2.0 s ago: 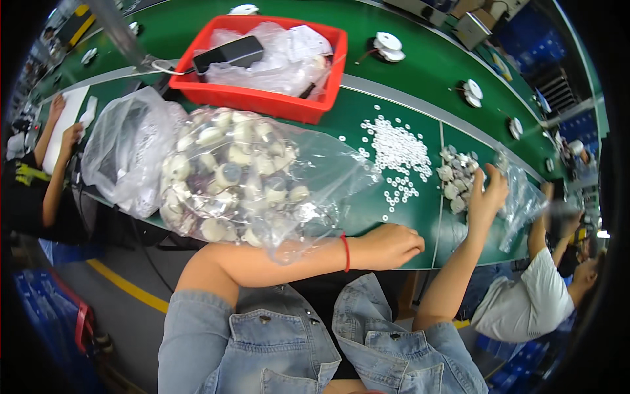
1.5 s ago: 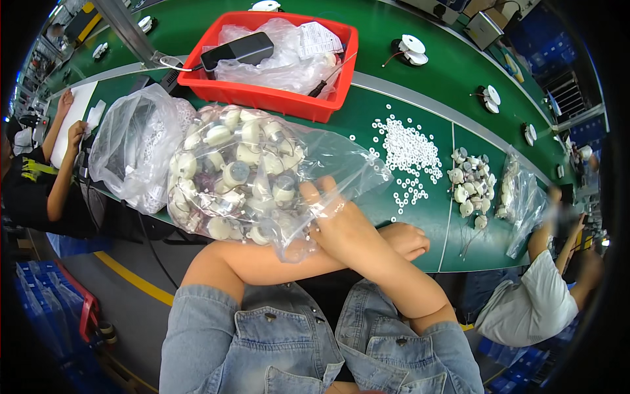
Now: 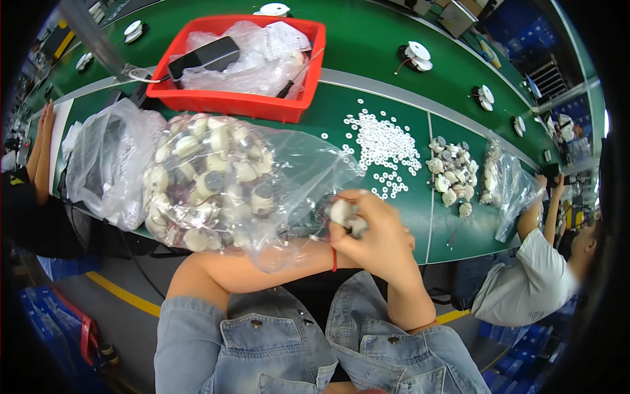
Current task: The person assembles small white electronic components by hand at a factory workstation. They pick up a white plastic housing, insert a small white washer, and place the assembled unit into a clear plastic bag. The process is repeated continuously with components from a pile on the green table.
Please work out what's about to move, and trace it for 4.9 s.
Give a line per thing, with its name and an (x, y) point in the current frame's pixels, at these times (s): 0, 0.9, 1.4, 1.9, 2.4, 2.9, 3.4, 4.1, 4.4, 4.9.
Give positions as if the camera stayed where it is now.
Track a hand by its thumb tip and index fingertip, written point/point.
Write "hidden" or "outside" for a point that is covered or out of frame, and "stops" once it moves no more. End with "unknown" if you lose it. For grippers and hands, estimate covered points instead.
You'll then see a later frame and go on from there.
white and silver wired motor component: (341, 211) (430, 222) (415, 230) (420, 213) (414, 220) (413, 222) (423, 196) (415, 185) stops
white and silver wired motor component: (356, 226) (395, 253) (393, 229) (396, 236) (397, 225) (397, 227) (402, 243) stops
left hand: (409, 252)/(411, 247) (413, 241)/(417, 248) (418, 237)/(407, 232) (419, 245)/(415, 229) (416, 232)/(414, 218) (422, 228)/(420, 225) (424, 243)/(419, 257) (423, 238)/(418, 254) stops
right hand: (332, 223)/(343, 200) (431, 232)/(436, 208) (411, 241)/(421, 222) (426, 214)/(427, 209) (417, 227)/(423, 214) (414, 231)/(422, 215) (428, 195)/(427, 193) (417, 184)/(421, 182) stops

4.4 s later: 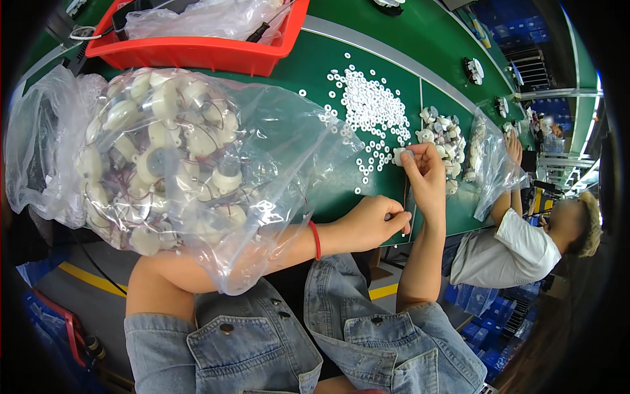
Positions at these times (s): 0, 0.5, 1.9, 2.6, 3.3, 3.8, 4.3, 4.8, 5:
white and silver wired motor component: (389, 217) (388, 216) (392, 213) (397, 219) (392, 251) stops
small white washer: hidden hidden hidden hidden (399, 179) (396, 179) (393, 176) (392, 175) (386, 179)
left hand: (411, 217)/(403, 232) (410, 217)/(402, 231) (399, 209)/(408, 205) (403, 235)/(408, 218) (397, 267)/(397, 247) stops
right hand: (402, 154)/(408, 153) (401, 158)/(410, 152) (460, 171)/(467, 165) (422, 199)/(428, 188) (393, 191)/(404, 176) (396, 187)/(404, 178) (392, 186)/(400, 182) (383, 186)/(391, 184) (383, 183)/(391, 179)

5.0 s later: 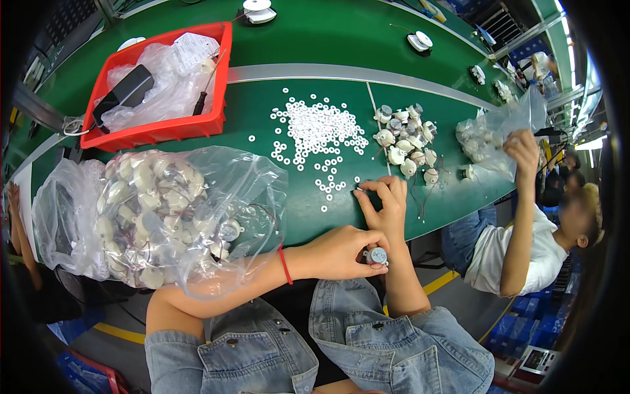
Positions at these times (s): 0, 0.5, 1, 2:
white and silver wired motor component: (377, 256) (376, 254) (377, 257) (376, 227)
left hand: (383, 273)/(383, 252) (381, 272)/(382, 252) (382, 272)/(382, 252) (382, 239)/(386, 221)
right hand: (358, 193)/(364, 188) (369, 185)/(374, 183) (363, 187)/(368, 179) (395, 190)/(395, 192)

